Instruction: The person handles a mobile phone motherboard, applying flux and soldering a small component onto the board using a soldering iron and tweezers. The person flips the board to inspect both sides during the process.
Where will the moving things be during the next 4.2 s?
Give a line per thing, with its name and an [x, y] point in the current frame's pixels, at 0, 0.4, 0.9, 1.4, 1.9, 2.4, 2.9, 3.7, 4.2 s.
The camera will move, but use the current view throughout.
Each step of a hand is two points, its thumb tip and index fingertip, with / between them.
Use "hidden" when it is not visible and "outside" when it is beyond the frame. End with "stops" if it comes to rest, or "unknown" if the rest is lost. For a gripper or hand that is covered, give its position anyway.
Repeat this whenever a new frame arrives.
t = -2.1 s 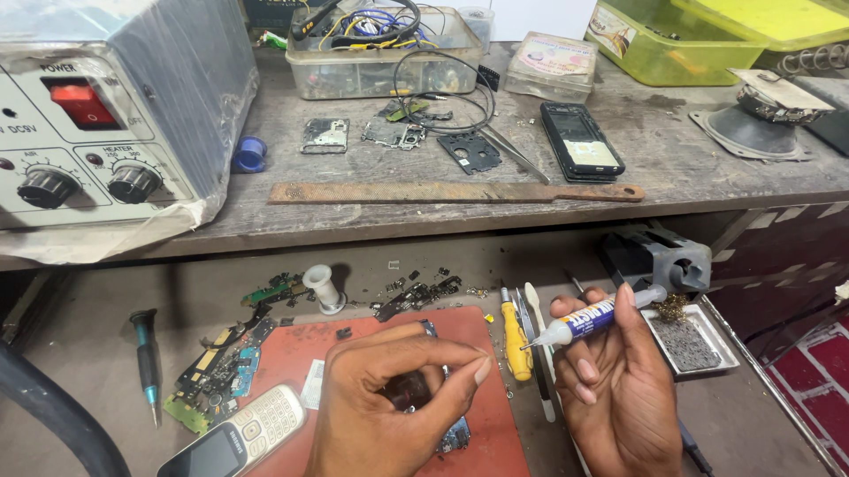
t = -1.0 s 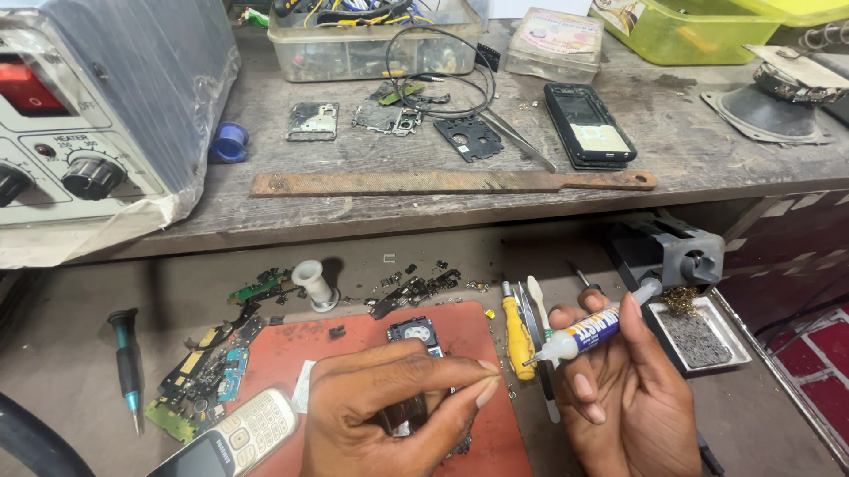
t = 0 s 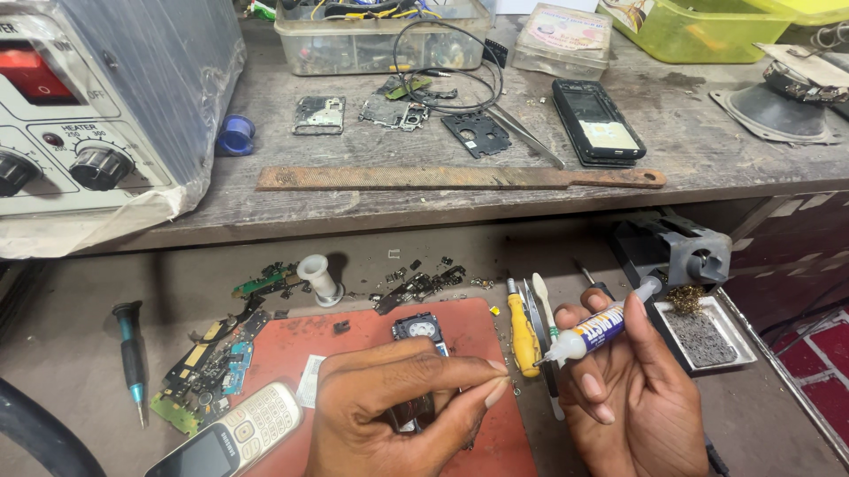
flux syringe: [601, 329] [601, 328] [601, 329] [602, 329] [601, 329] [601, 328] [640, 321] [511, 365] [504, 314]
dark spool of thin copper wire: [413, 412] [413, 410] [412, 412] [412, 413] [411, 411] [409, 415] [378, 377] [373, 364] [393, 366]
left hand: [491, 393]/[493, 369] [491, 393]/[495, 369] [491, 393]/[493, 368] [491, 393]/[493, 369] [488, 394]/[492, 370] [491, 398]/[494, 376] [448, 347]/[447, 329] [441, 334]/[442, 317] [456, 354]/[460, 338]
right hand: [647, 303]/[599, 306] [647, 304]/[599, 306] [647, 305]/[599, 307] [649, 305]/[599, 305] [648, 305]/[599, 307] [650, 305]/[601, 305] [591, 316]/[592, 289] [547, 389]/[510, 337] [500, 365]/[494, 320]

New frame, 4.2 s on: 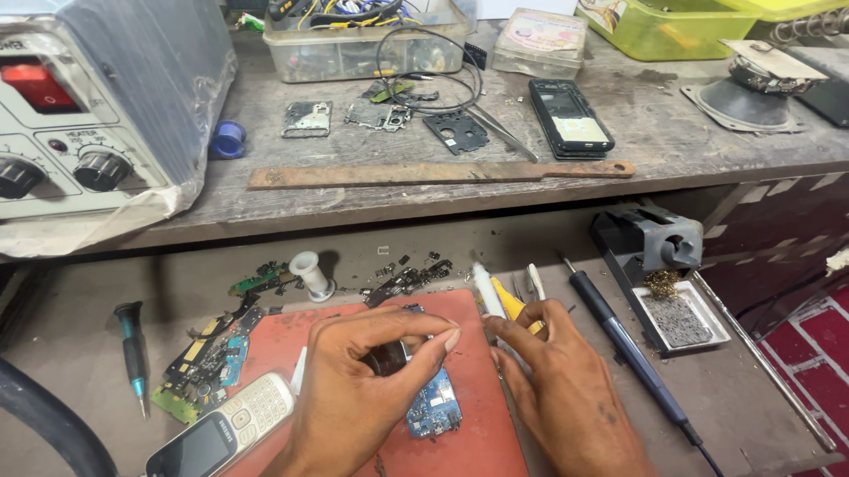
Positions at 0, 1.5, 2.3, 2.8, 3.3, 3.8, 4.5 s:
flux syringe: [491, 305] [498, 344] stops
blue soldering iron: [624, 342] [662, 322] [716, 325] [684, 328] [691, 362] [707, 395] [708, 427]
dark spool of thin copper wire: [385, 358] [374, 346] [387, 368] [396, 382] [391, 390] hidden hidden
left hand: [445, 345]/[449, 329] [431, 334]/[430, 324] [441, 379]/[443, 363] [443, 378]/[443, 370] [444, 377]/[450, 356] [466, 421]/[468, 406] outside/[480, 446]
right hand: [492, 357]/[484, 313] [656, 335]/[662, 319] [711, 334]/[751, 337] [705, 326]/[675, 324] [690, 340]/[677, 345] [701, 379]/[687, 382] [703, 414]/[687, 408]

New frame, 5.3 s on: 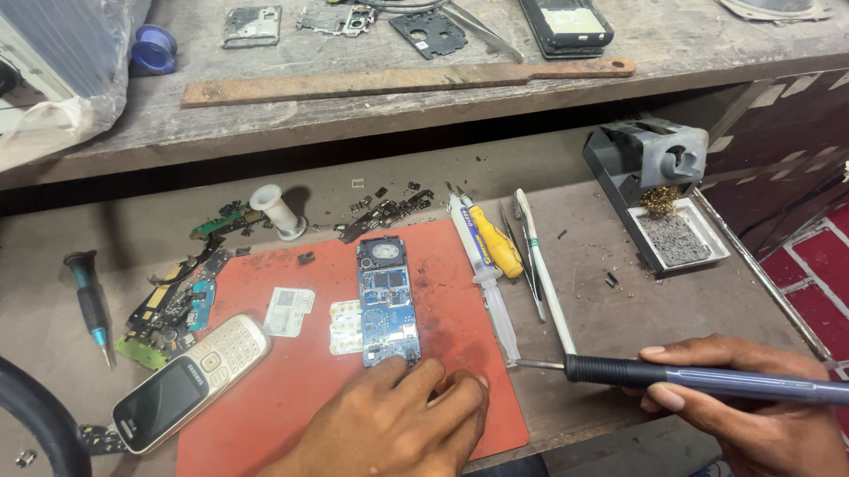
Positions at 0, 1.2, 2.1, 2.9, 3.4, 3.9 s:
left hand: [451, 429]/[447, 405] [431, 430]/[446, 398] [448, 445]/[441, 417] [447, 443]/[444, 417] [444, 447]/[441, 414] [450, 440]/[448, 421]
right hand: [667, 388]/[663, 357] [673, 388]/[659, 351] [662, 400]/[652, 365] [655, 402]/[643, 365] [652, 404]/[640, 370] [650, 407]/[639, 372]

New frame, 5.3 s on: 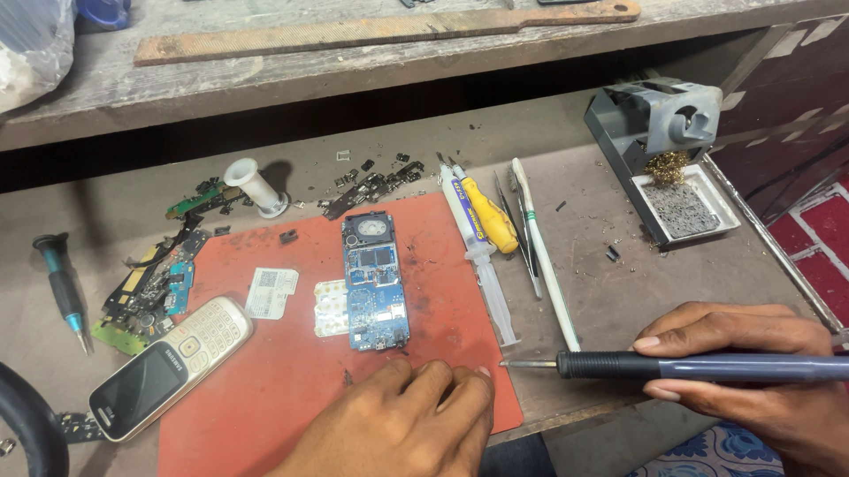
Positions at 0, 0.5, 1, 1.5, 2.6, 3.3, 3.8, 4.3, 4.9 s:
blue soldering iron: [678, 367] [682, 365] [681, 365] [680, 365] [684, 364] [689, 364] [695, 361] [687, 363] [683, 364]
dark spool of thin copper wire: hidden hidden hidden hidden hidden [369, 381] [428, 396] [437, 391] hidden
left hand: [444, 423]/[447, 398] [450, 421]/[456, 390] [452, 416]/[463, 387] [453, 414]/[459, 390] [473, 392]/[470, 375] [460, 366]/[471, 372] [472, 378]/[472, 382] [467, 372]/[470, 375] [462, 375]/[464, 378]
right hand: [661, 385]/[649, 348] [665, 385]/[653, 346] [664, 387]/[653, 347] [661, 387]/[651, 348] [666, 385]/[656, 342] [677, 381]/[662, 342] [684, 374]/[668, 338] [671, 383]/[663, 345] [665, 384]/[651, 346]

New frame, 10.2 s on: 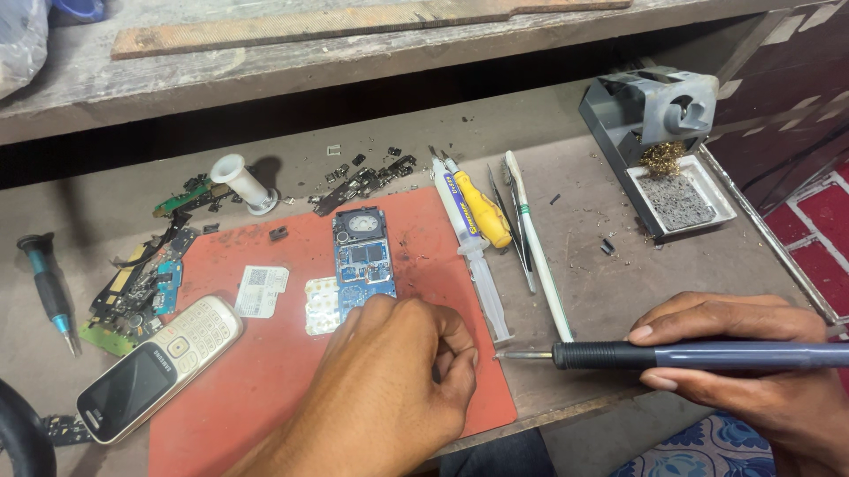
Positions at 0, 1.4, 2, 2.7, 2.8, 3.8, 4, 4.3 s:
left hand: [456, 361]/[458, 359] [458, 358]/[458, 369] [459, 357]/[463, 369] [461, 359]/[462, 365] [461, 360]/[460, 365] [457, 366]/[459, 374] stops

